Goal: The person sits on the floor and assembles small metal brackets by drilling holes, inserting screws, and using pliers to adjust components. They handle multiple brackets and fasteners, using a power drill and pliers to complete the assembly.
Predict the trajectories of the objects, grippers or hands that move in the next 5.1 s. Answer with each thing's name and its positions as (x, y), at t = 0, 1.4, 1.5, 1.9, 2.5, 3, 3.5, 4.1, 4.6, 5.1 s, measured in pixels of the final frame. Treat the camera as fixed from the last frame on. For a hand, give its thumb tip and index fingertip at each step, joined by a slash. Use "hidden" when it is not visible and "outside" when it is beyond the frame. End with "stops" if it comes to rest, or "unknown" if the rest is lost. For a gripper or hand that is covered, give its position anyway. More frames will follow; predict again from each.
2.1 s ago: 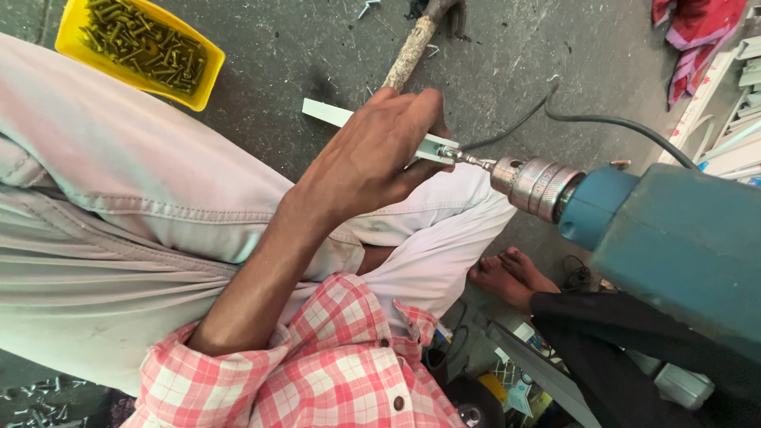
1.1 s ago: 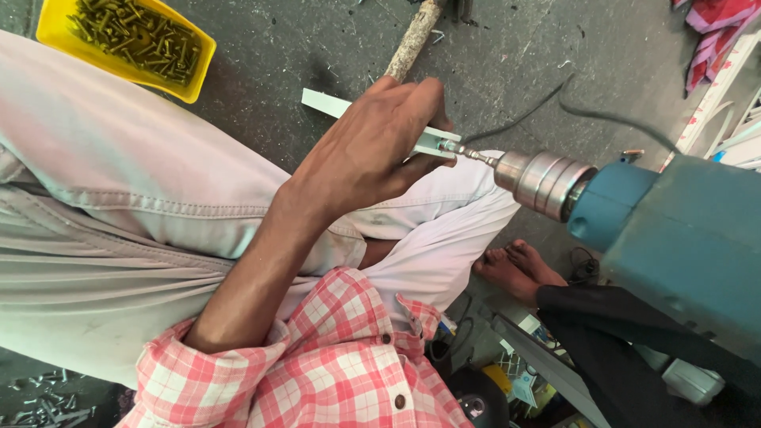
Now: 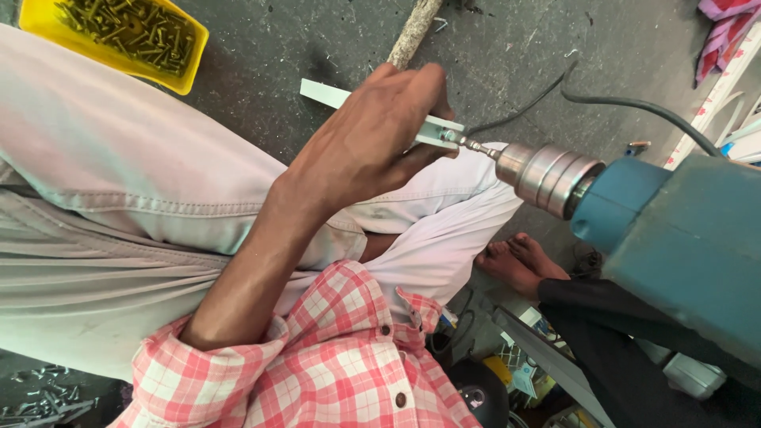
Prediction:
blue power drill: (672, 228) (678, 233) (677, 235) (673, 247) (648, 241) (660, 226) (663, 218) (664, 202) (658, 198) (653, 204)

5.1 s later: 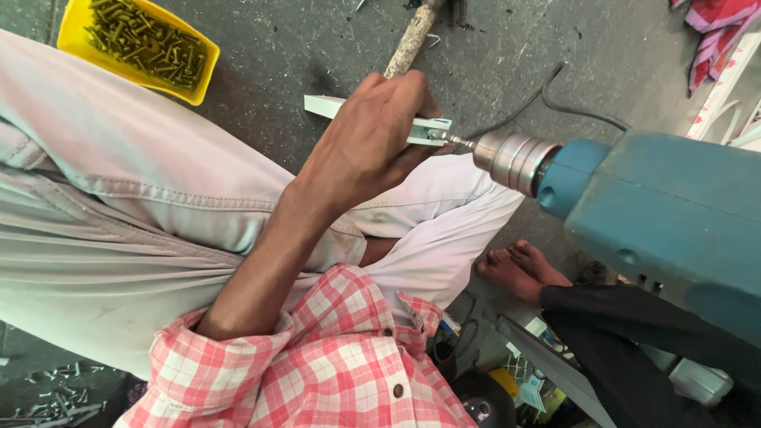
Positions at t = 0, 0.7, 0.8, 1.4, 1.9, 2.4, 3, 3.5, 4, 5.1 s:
blue power drill: (648, 204) (646, 202) (651, 201) (692, 179) (555, 189) (522, 197) (551, 197) stops
long white mitred aluminium profile: (341, 109) (339, 111) (338, 111) (339, 108) (401, 103) (437, 99) (437, 99) (336, 74) (328, 62) (328, 62)
small white aluminium corner piece: (429, 132) (430, 132) (429, 132) (428, 128) (435, 99) (357, 45) (350, 58) (270, 59) (352, 109) (351, 116)
left hand: (439, 148)/(423, 108) (445, 148)/(422, 112) (443, 147)/(423, 112) (442, 152)/(429, 106) (408, 123)/(430, 75) (390, 64)/(388, 44) (327, 37)/(365, 54) outside/(297, 71) (317, 33)/(335, 94) (365, 70)/(327, 99)
right hand: (520, 246)/(509, 249) (516, 250)/(510, 252) (514, 250)/(508, 252) (511, 258)/(505, 237) (570, 202)/(548, 193) (539, 211)/(519, 201) (447, 159)/(492, 108) (309, 74)/(329, 45) (401, 92)/(409, 60) (361, 124)/(357, 121)

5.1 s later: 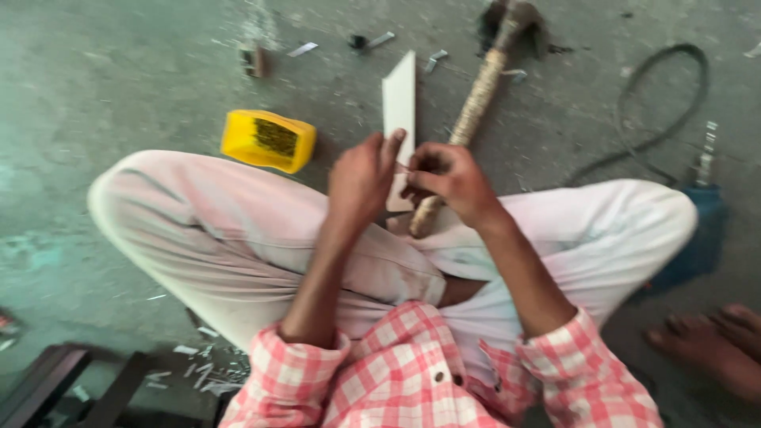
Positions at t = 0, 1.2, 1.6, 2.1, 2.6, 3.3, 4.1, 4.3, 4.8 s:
blue power drill: (699, 232) (699, 232) (699, 232) (699, 232) (699, 232) (699, 232) (699, 232) (699, 232) (715, 244)
small white aluminium corner piece: (401, 169) (419, 141) (420, 155) (424, 163) (426, 156) (427, 144) (391, 148) (387, 142) (433, 151)
left hand: (401, 133)/(385, 159) (420, 157)/(409, 136) (414, 165)/(412, 140) (412, 172)/(413, 146) (421, 171)/(413, 154) (425, 161)/(413, 150) (365, 100)/(399, 112) (371, 103)/(400, 122) (433, 161)/(444, 132)
right hand: (409, 174)/(408, 172) (452, 133)/(438, 135) (444, 147)/(432, 145) (441, 159)/(428, 160) (455, 143)/(431, 155) (440, 132)/(442, 128) (645, 180)/(648, 167) (735, 298)/outside (697, 269)/(671, 249)

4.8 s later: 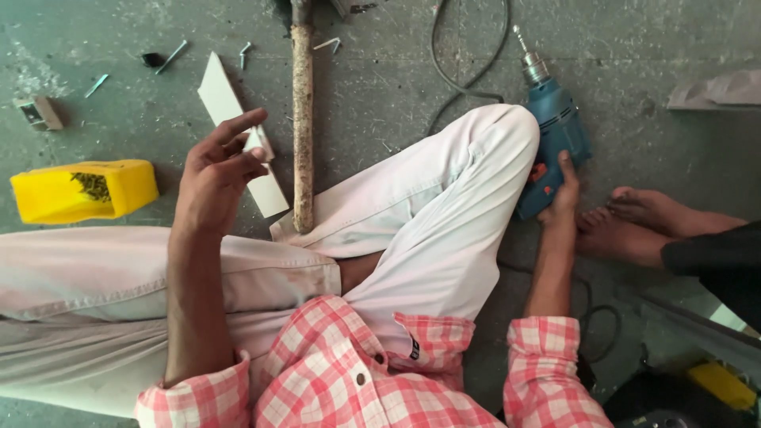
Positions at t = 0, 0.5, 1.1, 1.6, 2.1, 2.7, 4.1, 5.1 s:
blue power drill: (554, 133) (610, 266) (517, 281) (530, 278) (532, 280) (491, 282) (508, 287) (547, 314)
small white aluminium corner piece: (257, 144) (275, 144) (294, 190) (309, 187) (310, 183) (304, 184) (317, 203) (306, 219)
left hand: (260, 154)/(261, 121) (271, 153)/(274, 129) (290, 204)/(295, 176) (303, 200)/(310, 174) (304, 195)/(311, 168) (308, 200)/(311, 175) (310, 223)/(310, 195) (304, 231)/(303, 200)
right hand: (566, 159)/(545, 150) (634, 264)/(601, 203) (601, 195)/(572, 207) (604, 194)/(572, 204) (619, 190)/(582, 202) (599, 191)/(571, 206) (600, 195)/(578, 219) (608, 247)/(587, 234)

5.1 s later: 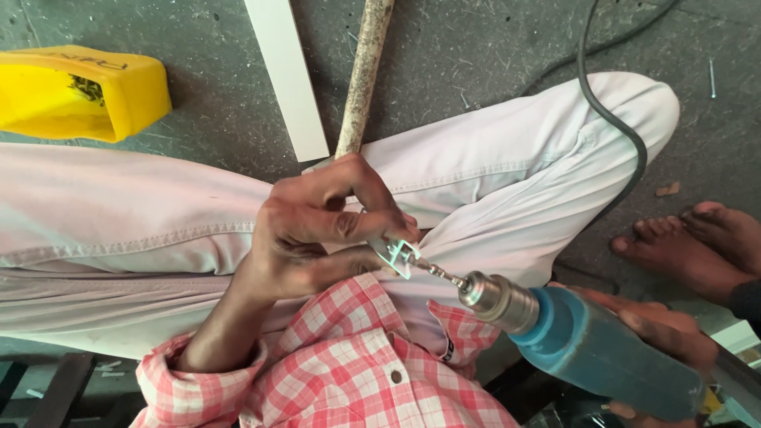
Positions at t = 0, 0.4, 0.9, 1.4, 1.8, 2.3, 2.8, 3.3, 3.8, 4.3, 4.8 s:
blue power drill: (594, 347) (603, 351) (603, 347) (599, 343) (601, 340) (619, 336) (626, 338) (623, 341) (607, 336) (602, 312) (615, 339)
small white aluminium corner piece: (397, 254) (400, 262) (399, 259) (403, 254) (402, 251) (403, 267) (404, 270) (405, 259) (403, 257) (402, 251) (394, 247)
left hand: (388, 265)/(399, 230) (391, 272)/(402, 236) (392, 265)/(405, 235) (397, 260)/(409, 233) (394, 257)/(408, 233) (401, 263)/(415, 249) (405, 267)/(415, 250) (405, 254)/(416, 236) (399, 252)/(414, 237) (397, 262)/(406, 234) (392, 258)/(401, 227)
right hand: (654, 262)/(635, 241) (644, 260)/(641, 245) (639, 261)/(639, 245) (632, 263)/(639, 249) (634, 263)/(644, 245) (644, 271)/(636, 242) (645, 267)/(638, 239) (634, 258)/(647, 252) (632, 263)/(633, 249) (634, 356)/(591, 263) (635, 269)/(622, 243)

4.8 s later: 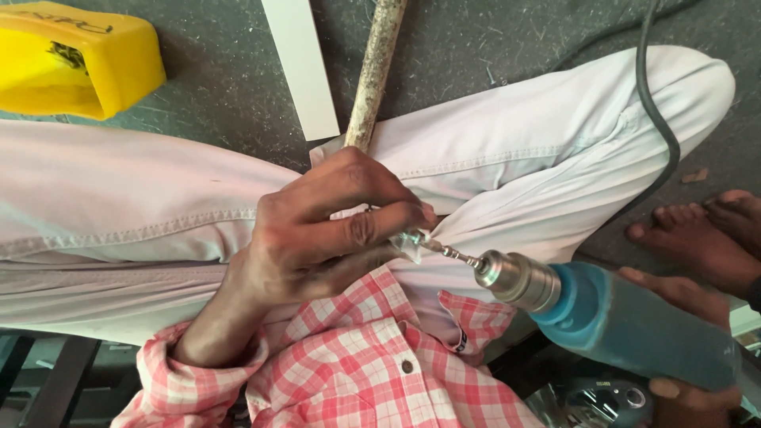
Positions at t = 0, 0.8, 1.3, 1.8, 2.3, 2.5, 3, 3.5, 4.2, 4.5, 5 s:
blue power drill: (624, 323) (644, 357) (641, 356) (636, 347) (578, 327) (555, 320) (547, 331) (537, 329) (507, 341) (505, 341) (494, 350)
small white aluminium corner piece: (411, 245) (414, 254) (412, 258) (412, 236) (380, 201) (378, 185) (373, 174) (372, 185) (371, 211) (379, 215) hidden
left hand: (408, 256)/(420, 223) (406, 268)/(428, 224) (413, 257)/(429, 230) (409, 257)/(420, 219) (362, 168)/(407, 181) (353, 134)/(398, 181) (349, 134)/(389, 166) (358, 135)/(386, 162) (345, 173)/(370, 200) (352, 193)/(379, 213) (391, 224)/(383, 232)
right hand: (653, 253)/(641, 226) (648, 243)/(665, 234) (642, 241)/(665, 237) (645, 296)/(625, 271) (594, 379)/(612, 286) (572, 374)/(590, 286) (555, 377)/(581, 302) (546, 379)/(570, 301) (534, 359)/(529, 336) (530, 368)/(527, 335) (520, 361)/(519, 305)

